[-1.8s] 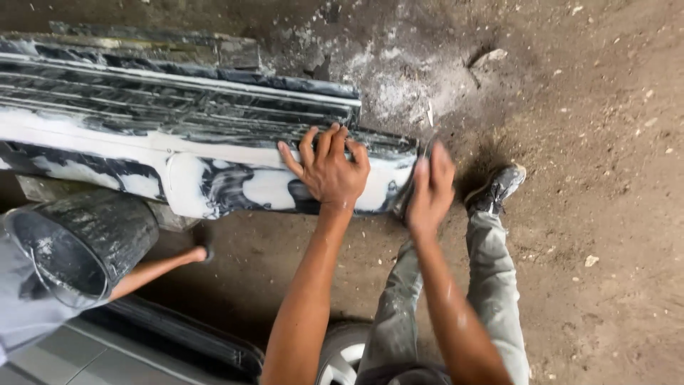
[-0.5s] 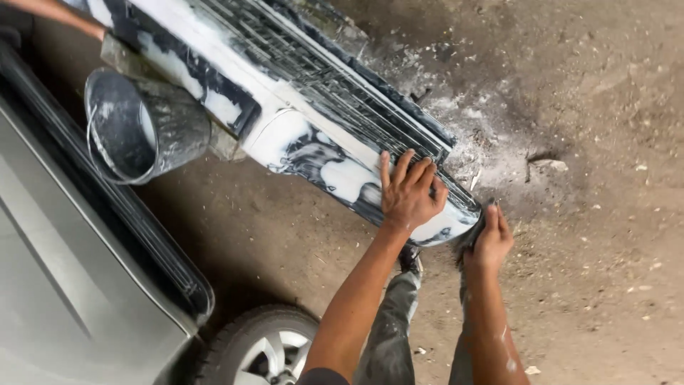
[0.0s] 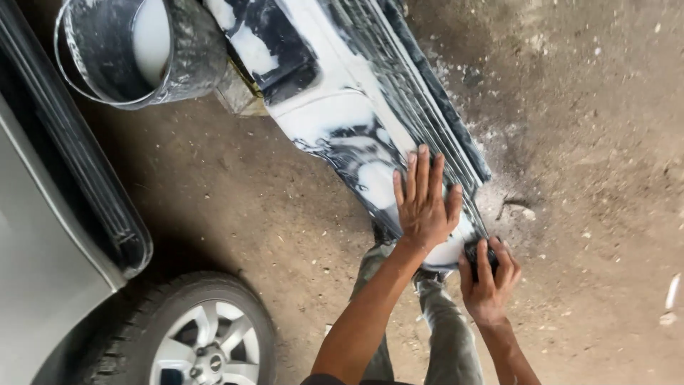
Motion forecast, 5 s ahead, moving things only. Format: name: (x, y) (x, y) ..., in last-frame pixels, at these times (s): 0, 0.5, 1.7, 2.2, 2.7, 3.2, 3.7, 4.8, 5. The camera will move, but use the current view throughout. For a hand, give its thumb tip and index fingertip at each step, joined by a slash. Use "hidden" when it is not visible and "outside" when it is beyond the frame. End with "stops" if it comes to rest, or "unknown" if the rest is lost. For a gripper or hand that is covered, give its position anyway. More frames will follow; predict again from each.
black sandpaper block: (481, 258) (381, 110) (386, 143) (425, 160) (461, 220) (460, 218) (458, 217) (463, 213) (463, 214)
left hand: (454, 183)/(433, 149) (309, 75)/(304, 70) (312, 78)/(306, 72) (314, 78)/(302, 56) (354, 70)/(326, 42) (383, 111)/(320, 55) (372, 102)/(320, 51) (360, 89)/(317, 53) (360, 99)/(319, 56)
right hand: (463, 257)/(483, 240) (371, 132)/(381, 106) (371, 133)/(377, 106) (410, 164)/(425, 141) (445, 216)/(468, 203) stops

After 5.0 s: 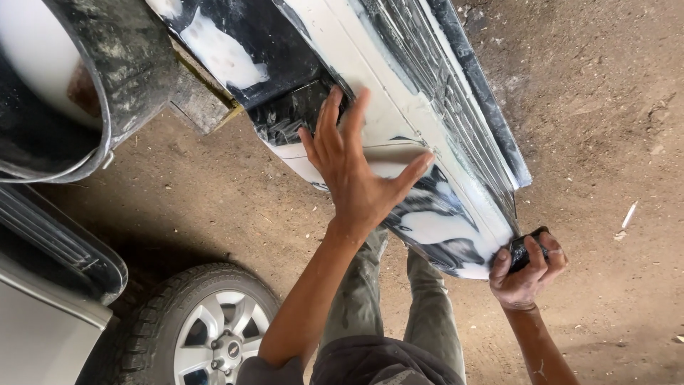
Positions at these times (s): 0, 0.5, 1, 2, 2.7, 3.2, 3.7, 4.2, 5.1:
black sandpaper block: (525, 250) (525, 250) (522, 250) (527, 255) (460, 196) (437, 142) (453, 157) (442, 131) (464, 167)
left hand: (426, 158)/(362, 100) (422, 167)/(423, 136) (422, 167)/(419, 131) (319, 110)/(294, 98) (317, 117)/(296, 100) (321, 116)/(298, 98) (329, 120)/(306, 104) stops
right hand: (507, 253)/(530, 240) (507, 252)/(530, 238) (506, 251)/(530, 236) (497, 257)/(521, 235) (438, 187)/(449, 143) (410, 148)/(422, 95) (428, 169)/(443, 125) (418, 142)/(432, 94) (436, 171)/(455, 131)

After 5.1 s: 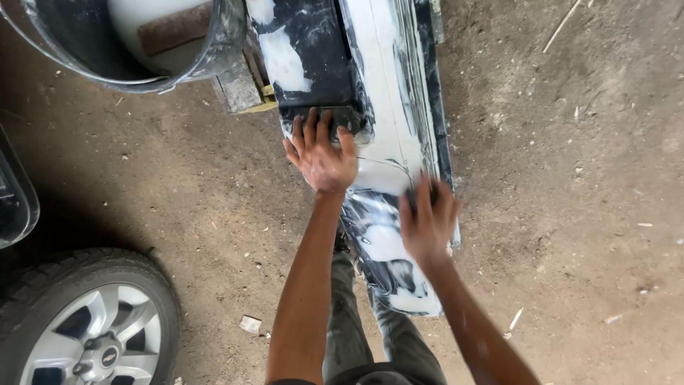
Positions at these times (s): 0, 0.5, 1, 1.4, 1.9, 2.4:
black sandpaper block: (421, 199) (408, 189) (406, 184) (436, 252) (429, 225) (448, 313)
left hand: (340, 128)/(325, 114) (337, 127)/(323, 112) (336, 124)/(322, 110) (339, 116)/(323, 101) (342, 118)/(328, 101) (351, 117)/(330, 93)
right hand: (401, 196)/(422, 172) (391, 187)/(414, 163) (391, 186)/(416, 166) (417, 244)/(428, 230) (416, 218)/(432, 205) (446, 304)/(470, 298)

